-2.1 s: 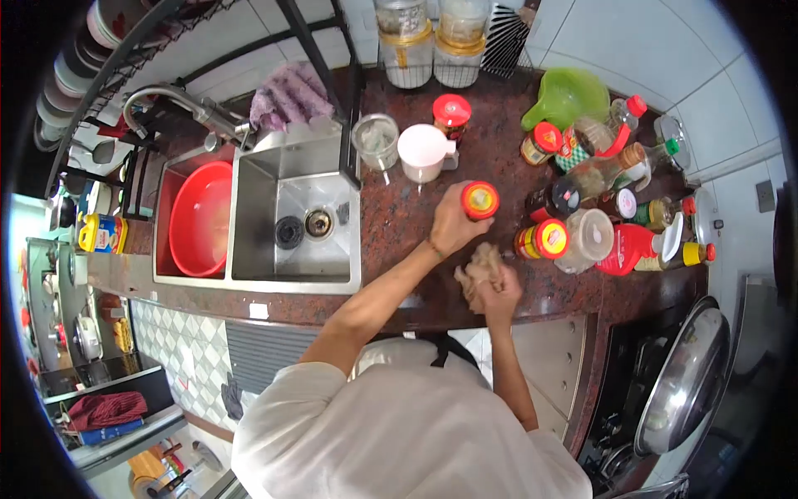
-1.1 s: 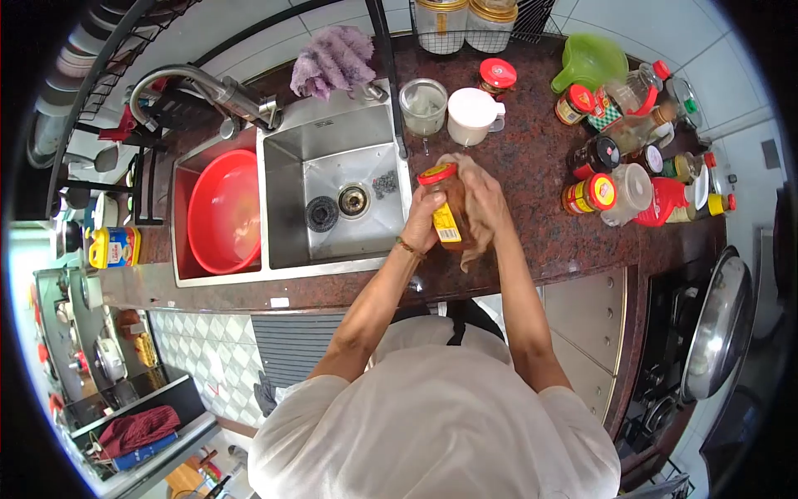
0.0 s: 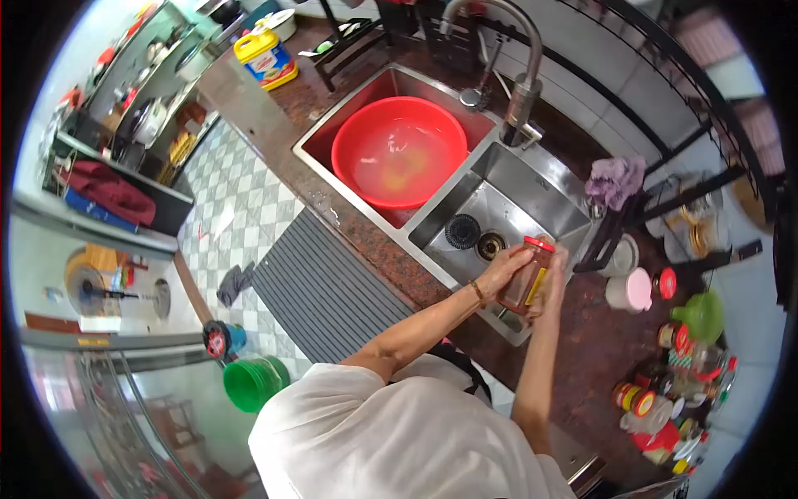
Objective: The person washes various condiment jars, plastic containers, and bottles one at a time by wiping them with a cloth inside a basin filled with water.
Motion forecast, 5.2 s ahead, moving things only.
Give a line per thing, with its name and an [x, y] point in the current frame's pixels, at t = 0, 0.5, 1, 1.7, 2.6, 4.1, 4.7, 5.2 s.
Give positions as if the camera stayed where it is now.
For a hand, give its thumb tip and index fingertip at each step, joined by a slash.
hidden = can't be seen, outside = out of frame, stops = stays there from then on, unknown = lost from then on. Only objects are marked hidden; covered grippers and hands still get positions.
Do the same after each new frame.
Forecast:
beige cloth: [539, 299] [444, 189] [429, 158] [425, 164] [432, 177] [418, 156] [417, 167] [415, 170]
tall red-lidded jar with small yellow label: [526, 274] [425, 176] [388, 162] [404, 153] [413, 167] [397, 158] [393, 144] [424, 169]
left hand: [530, 254]/[537, 252] [417, 149]/[428, 145] [389, 147]/[383, 152] [401, 135]/[407, 142] [404, 143]/[407, 154] [394, 140]/[393, 143] [383, 119]/[396, 123] [419, 139]/[432, 145]
right hand: [555, 257]/[542, 246] [439, 138]/[430, 142] [422, 152]/[429, 154] [428, 152]/[424, 153] [431, 160]/[424, 166] [420, 151]/[420, 146] [416, 165]/[427, 159] [449, 221]/[455, 212]

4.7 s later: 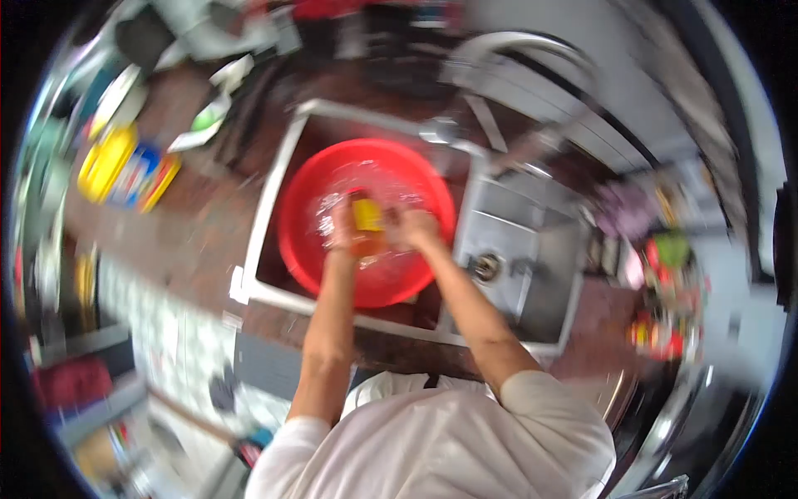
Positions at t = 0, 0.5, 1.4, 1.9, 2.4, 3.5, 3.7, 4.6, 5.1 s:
beige cloth: [394, 230] [393, 234] [391, 241] [391, 241] [391, 241] [367, 209] [382, 219] [398, 227] [391, 252]
tall red-lidded jar with small yellow label: [364, 222] [435, 254] [623, 290] stops
short red-lidded jar with cream and red label: hidden [677, 299] [680, 291] [647, 326] [458, 298] [353, 224] [361, 220] [382, 231] [378, 224]
left hand: [340, 196]/[359, 195] [433, 235]/[439, 227] [623, 304]/[635, 281] [600, 333]/[613, 307] [470, 292]/[444, 243] [372, 219]/[358, 202] [383, 231]/[364, 207] [366, 210]/[379, 211] [364, 206]/[368, 203]
right hand: [394, 229]/[399, 213] [494, 307]/[492, 293] [658, 274]/[661, 268] [639, 311]/[648, 303] [477, 266]/[473, 240] [356, 212]/[355, 199] [367, 197]/[361, 195] [393, 187]/[377, 196] [393, 197]/[379, 200]

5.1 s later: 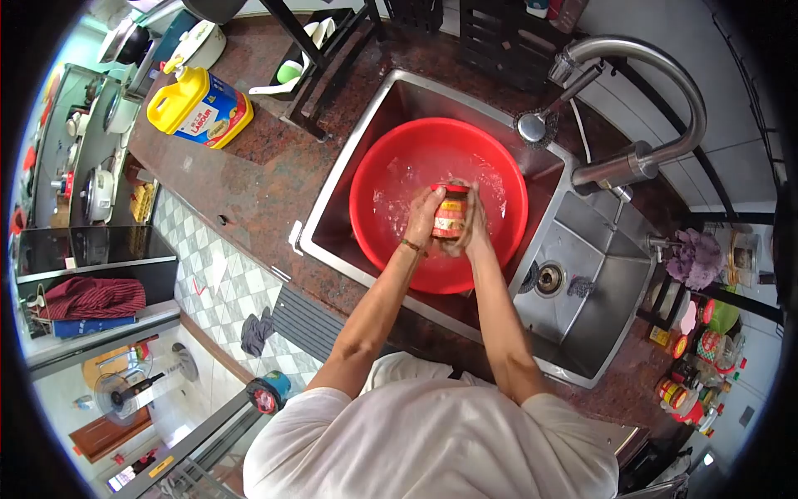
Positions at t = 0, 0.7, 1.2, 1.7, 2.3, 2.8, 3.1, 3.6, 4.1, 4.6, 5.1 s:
beige cloth: [456, 242] [461, 223] [462, 222] [456, 210] [459, 197] [446, 244] [445, 247] [448, 246] [452, 244] [452, 244] [481, 224]
short red-lidded jar with cream and red label: [450, 212] [432, 197] [447, 192] [438, 207] [443, 211] [450, 197] [450, 202] [541, 290] [650, 350] [660, 337] [660, 337]
red-lidded jar with yellow, red and green label: [672, 393] [672, 393] [672, 393] [672, 393] [672, 393] [672, 393] [672, 393] [672, 393] [671, 390] [654, 395] [448, 237]
left hand: [439, 188]/[444, 186] [445, 214]/[430, 181] [457, 207]/[443, 174] [421, 185]/[442, 186] [453, 228]/[456, 200] [464, 219]/[447, 174] [466, 226]/[444, 178] [549, 314]/[550, 282] [649, 365]/[660, 342] [629, 396]/[652, 368] [475, 275]/[439, 230]
right hand: [471, 186]/[455, 185] [467, 206]/[471, 196] [441, 186]/[443, 159] [455, 168]/[458, 165] [441, 198]/[443, 187] [446, 216]/[442, 217] [445, 250]/[453, 245] [588, 346]/[592, 342] [676, 398]/[687, 410] [661, 400]/[679, 397] [465, 226]/[467, 213]

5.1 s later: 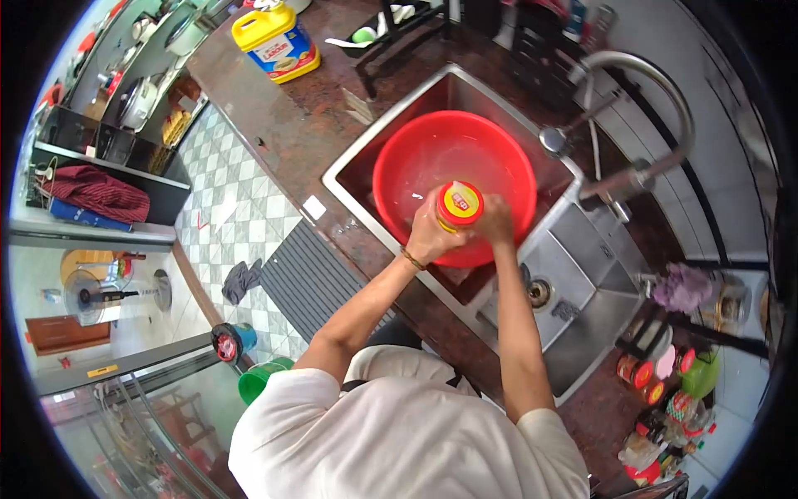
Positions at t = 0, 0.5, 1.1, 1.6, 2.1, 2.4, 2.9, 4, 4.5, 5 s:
beige cloth: [489, 215] [458, 195] [458, 179] [483, 179] [490, 177] [490, 170] [476, 200] [483, 162] [469, 233] [472, 169]
red-lidded jar with yellow, red and green label: [458, 206] [435, 171] [458, 178] [459, 191] [462, 194] [465, 185] [445, 168] [458, 180] [444, 174] [458, 168]
left hand: [474, 234]/[453, 185] [436, 185]/[429, 154] [468, 196]/[459, 172] [464, 167]/[470, 168] [469, 167]/[471, 166] [455, 158]/[467, 171] [452, 160]/[454, 157] [458, 161]/[471, 173] [454, 166]/[455, 168] [472, 187]/[467, 168]
right hand: [474, 210]/[479, 199] [452, 195]/[454, 189] [445, 175]/[456, 168] [473, 172]/[482, 172] [478, 171]/[489, 172] [492, 157]/[486, 161] [480, 192]/[490, 181] [482, 147]/[476, 150] [466, 213]/[473, 200] [473, 149]/[473, 156]

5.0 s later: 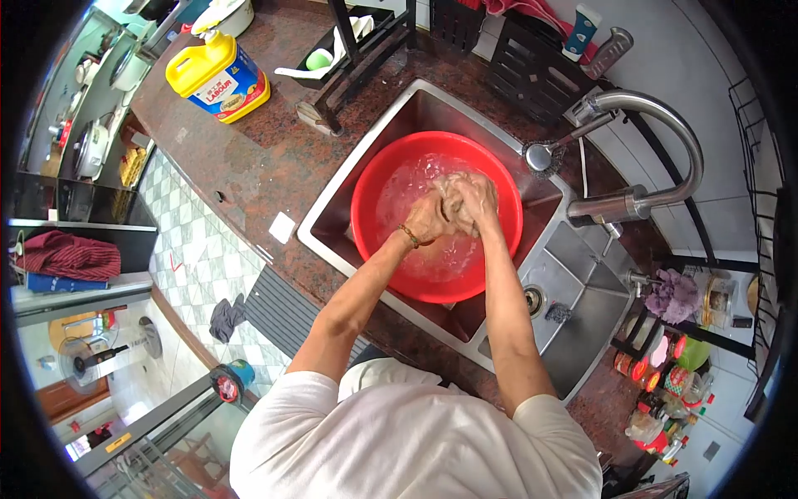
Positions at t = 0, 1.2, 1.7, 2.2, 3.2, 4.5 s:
beige cloth: [456, 200] [485, 285] [485, 285] [485, 285] [442, 218] [472, 202]
red-lidded jar with yellow, red and green label: [445, 210] [585, 361] [621, 374] [638, 370] stops
black-lidded jar with red and blue label: hidden [663, 427] [669, 435] [652, 420] [390, 256] [448, 227]
left hand: [459, 222]/[450, 199] [579, 379]/[599, 351] [615, 390]/[629, 367] [624, 381]/[645, 355] [416, 275]/[388, 232] [431, 199]/[456, 208]
right hand: [457, 182]/[457, 186] [593, 381]/[596, 379] [650, 423]/[664, 423] [649, 408]/[661, 402] [413, 246]/[413, 227] [471, 186]/[466, 189]

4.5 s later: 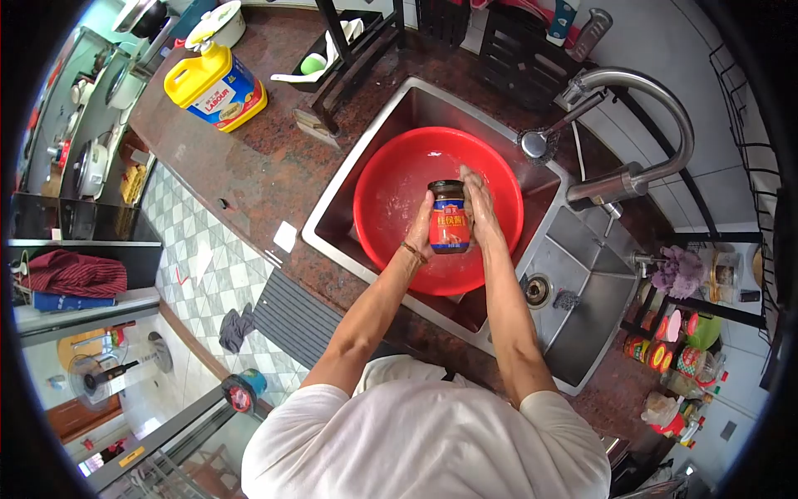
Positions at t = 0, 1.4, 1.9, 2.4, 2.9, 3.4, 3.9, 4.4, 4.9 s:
beige cloth: [471, 193] [467, 241] [460, 189] [470, 230] [465, 221] [457, 228] [438, 168] [460, 228] [442, 247]
black-lidded jar with red and blue label: [449, 217] [432, 197] [445, 208] [449, 206] [430, 206] [418, 196] [441, 214] [425, 201] [446, 212]
left hand: [430, 191]/[456, 199] [426, 176]/[439, 182] [458, 224]/[450, 195] [439, 182]/[455, 191] [426, 185]/[440, 195] [415, 177]/[421, 179] [455, 208]/[451, 185] [414, 180]/[424, 183] [444, 191]/[443, 181]
right hand: [469, 176]/[464, 180] [470, 211]/[476, 199] [449, 188]/[451, 178] [474, 194]/[466, 190] [467, 199]/[467, 190] [449, 222]/[446, 204] [433, 176]/[427, 175] [451, 216]/[446, 213] [479, 276]/[486, 264]

